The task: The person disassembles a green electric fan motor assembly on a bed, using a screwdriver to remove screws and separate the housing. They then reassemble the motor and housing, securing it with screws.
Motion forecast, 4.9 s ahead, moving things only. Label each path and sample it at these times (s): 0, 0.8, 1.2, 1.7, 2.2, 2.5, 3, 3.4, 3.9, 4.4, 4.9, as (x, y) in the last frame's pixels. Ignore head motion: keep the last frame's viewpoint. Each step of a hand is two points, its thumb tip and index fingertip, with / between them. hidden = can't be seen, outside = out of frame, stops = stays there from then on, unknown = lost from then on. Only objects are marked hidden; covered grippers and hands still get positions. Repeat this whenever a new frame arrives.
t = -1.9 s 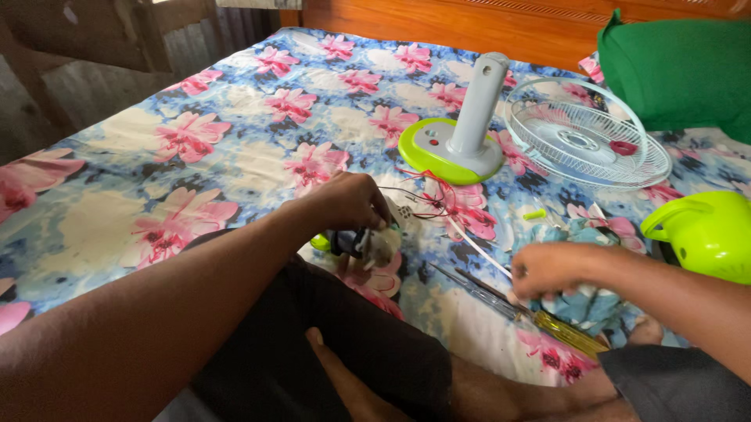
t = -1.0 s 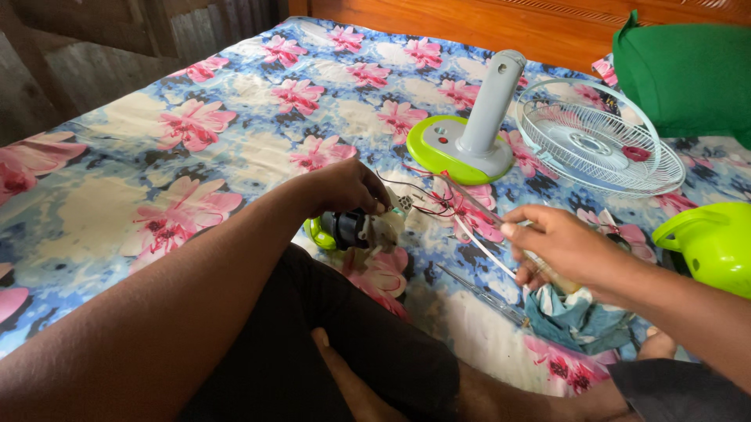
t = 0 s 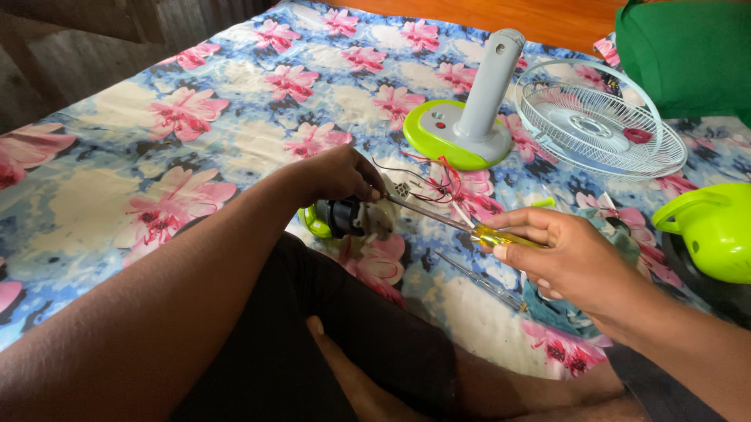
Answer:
right hand: (495, 248)/(482, 228) (503, 251)/(502, 256) (499, 258)/(502, 244) (502, 251)/(500, 263) (501, 245)/(503, 256) (497, 242)/(492, 259) (484, 268)/(487, 252) (479, 261)/(480, 249) (481, 260)/(473, 239) (482, 227)/(479, 249) (496, 241)/(484, 216)

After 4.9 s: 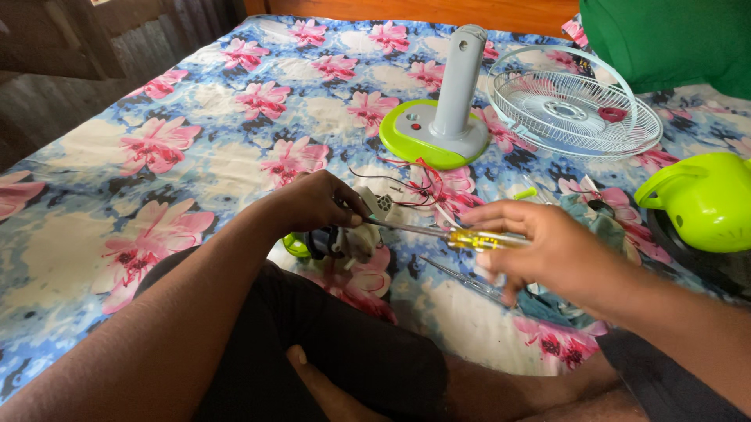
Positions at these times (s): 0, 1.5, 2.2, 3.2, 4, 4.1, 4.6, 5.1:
yellow-handled screwdriver: (449, 236) (446, 254) (448, 252) (448, 246) (449, 246) (449, 245) (447, 249) (451, 256)
right hand: (480, 253)/(465, 227) (476, 244)/(467, 272) (464, 240)/(461, 261) (458, 264)/(461, 241) (463, 272)/(462, 239) (476, 277)/(456, 233) (466, 255)/(466, 265) (461, 255)/(464, 271)

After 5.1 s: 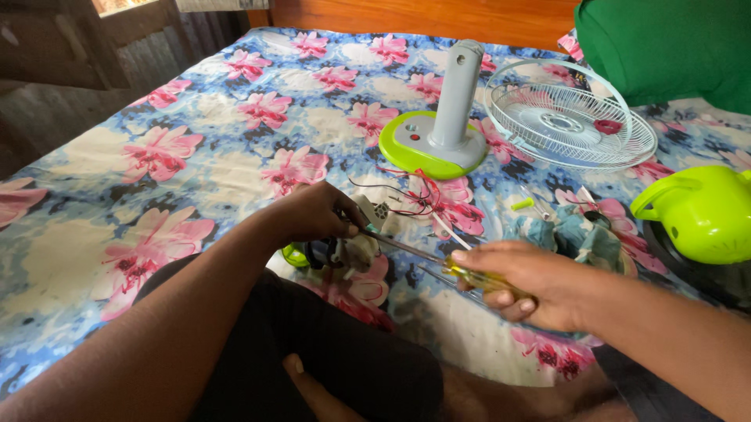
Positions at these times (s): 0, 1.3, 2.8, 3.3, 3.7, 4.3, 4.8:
yellow-handled screwdriver: (446, 264) (443, 267) (441, 280) (441, 284) (440, 285) (445, 287) (432, 282)
left hand: (350, 236)/(360, 226) (342, 246)/(359, 228) (341, 243)/(361, 232) (342, 244)/(361, 238) (346, 246)/(361, 243) (348, 252)/(360, 249) (340, 238)/(354, 234)
right hand: (456, 263)/(459, 278) (446, 288)/(456, 291) (453, 274)/(454, 292) (452, 280)/(449, 294) (449, 273)/(446, 297) (440, 273)/(448, 292) (428, 283)/(428, 271)

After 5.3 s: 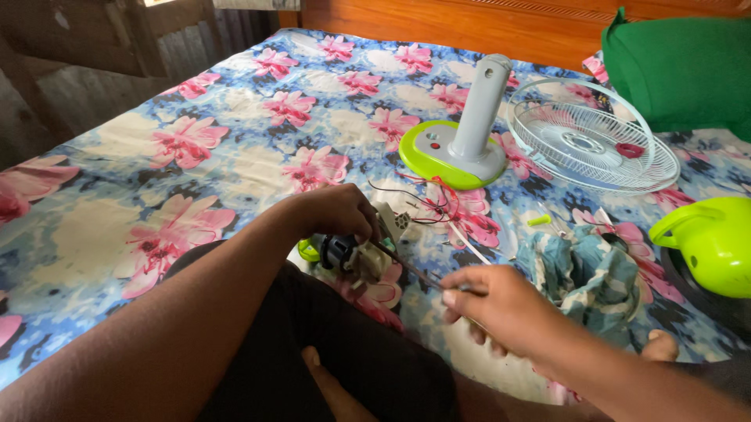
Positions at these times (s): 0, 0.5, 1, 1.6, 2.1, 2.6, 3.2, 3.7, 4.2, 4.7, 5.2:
yellow-handled screwdriver: (439, 286) (445, 285) (448, 300) (443, 301) (444, 300) (445, 300) (464, 342) stops
black and green fan motor assembly: (340, 251) (339, 250) (340, 251) (337, 252) (339, 251) (339, 249) (333, 224) (331, 222) (360, 226) (380, 241) (380, 244)
left hand: (363, 237)/(376, 238) (362, 240)/(375, 237) (365, 243)/(375, 239) (360, 244)/(371, 238) (362, 242)/(373, 236) (364, 238)/(372, 230) (345, 197)/(318, 175) (344, 191)/(318, 206) (364, 180)/(383, 209) (380, 193)/(382, 223) (385, 198)/(391, 219)
right hand: (446, 295)/(449, 296) (434, 284)/(448, 283) (435, 295)/(444, 298) (423, 288)/(430, 303) (423, 282)/(429, 301) (422, 280)/(427, 298) (442, 323)/(461, 323) (442, 314)/(450, 302) (428, 275)/(433, 208) (444, 259)/(452, 232) (447, 247)/(453, 257)

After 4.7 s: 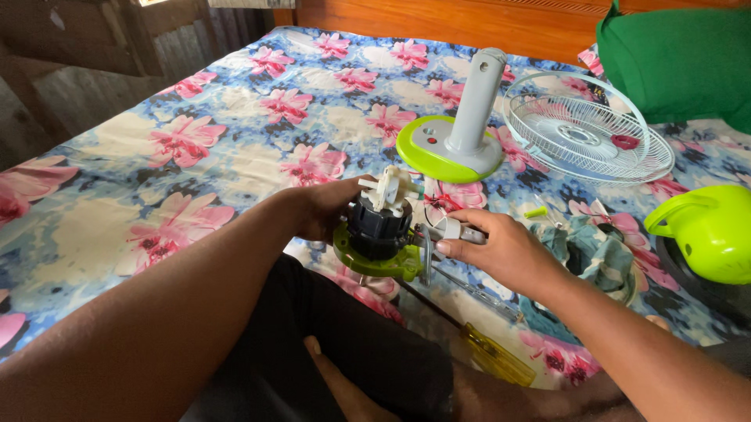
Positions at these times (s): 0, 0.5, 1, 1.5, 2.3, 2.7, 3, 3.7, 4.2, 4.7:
black and green fan motor assembly: (378, 231) (377, 234) (378, 235) (374, 246) (371, 264) (365, 247) (373, 243) (390, 239) (387, 231) (391, 221)
left hand: (377, 184)/(380, 214) (382, 189)/(388, 210) (395, 186)/(404, 183) (403, 222)/(405, 194) (408, 254)/(405, 210) (404, 225)/(393, 158) (400, 231)/(395, 186) (414, 209)/(418, 191) (409, 186)/(406, 188) (404, 170)/(407, 196)
right hand: (440, 247)/(448, 221) (443, 236)/(450, 246) (444, 237)/(448, 250) (437, 252)/(434, 218) (424, 243)/(423, 223) (411, 229)/(407, 202) (415, 218)/(415, 199) (436, 196)/(437, 186) (433, 193)/(426, 172) (433, 187)/(428, 172)

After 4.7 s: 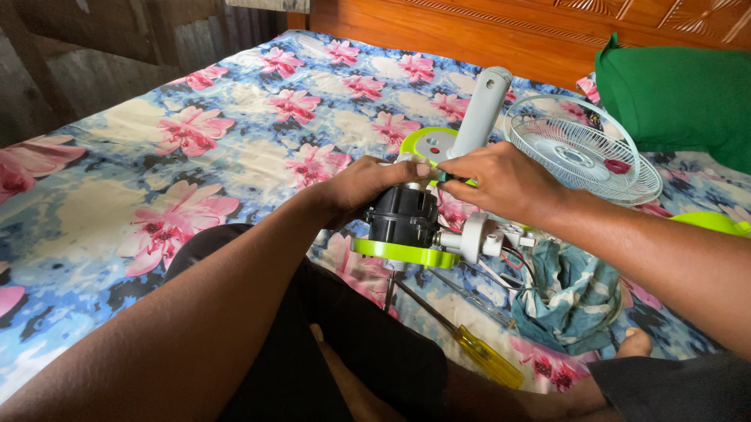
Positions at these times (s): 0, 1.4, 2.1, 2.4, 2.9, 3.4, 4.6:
black and green fan motor assembly: (405, 219) (396, 232) (388, 232) (389, 229) (389, 237) (394, 238) (395, 242)
left hand: (423, 170)/(421, 197) (417, 208)/(420, 193) (388, 205)/(406, 181) (390, 203)/(405, 174) (416, 209)/(426, 182) (423, 212)/(435, 189) (435, 208)/(429, 194)
right hand: (447, 189)/(443, 175) (458, 201)/(449, 199) (439, 206)/(430, 203) (436, 210)/(430, 206) (435, 208)/(432, 207) (441, 207)/(434, 208) (446, 213)/(439, 213)

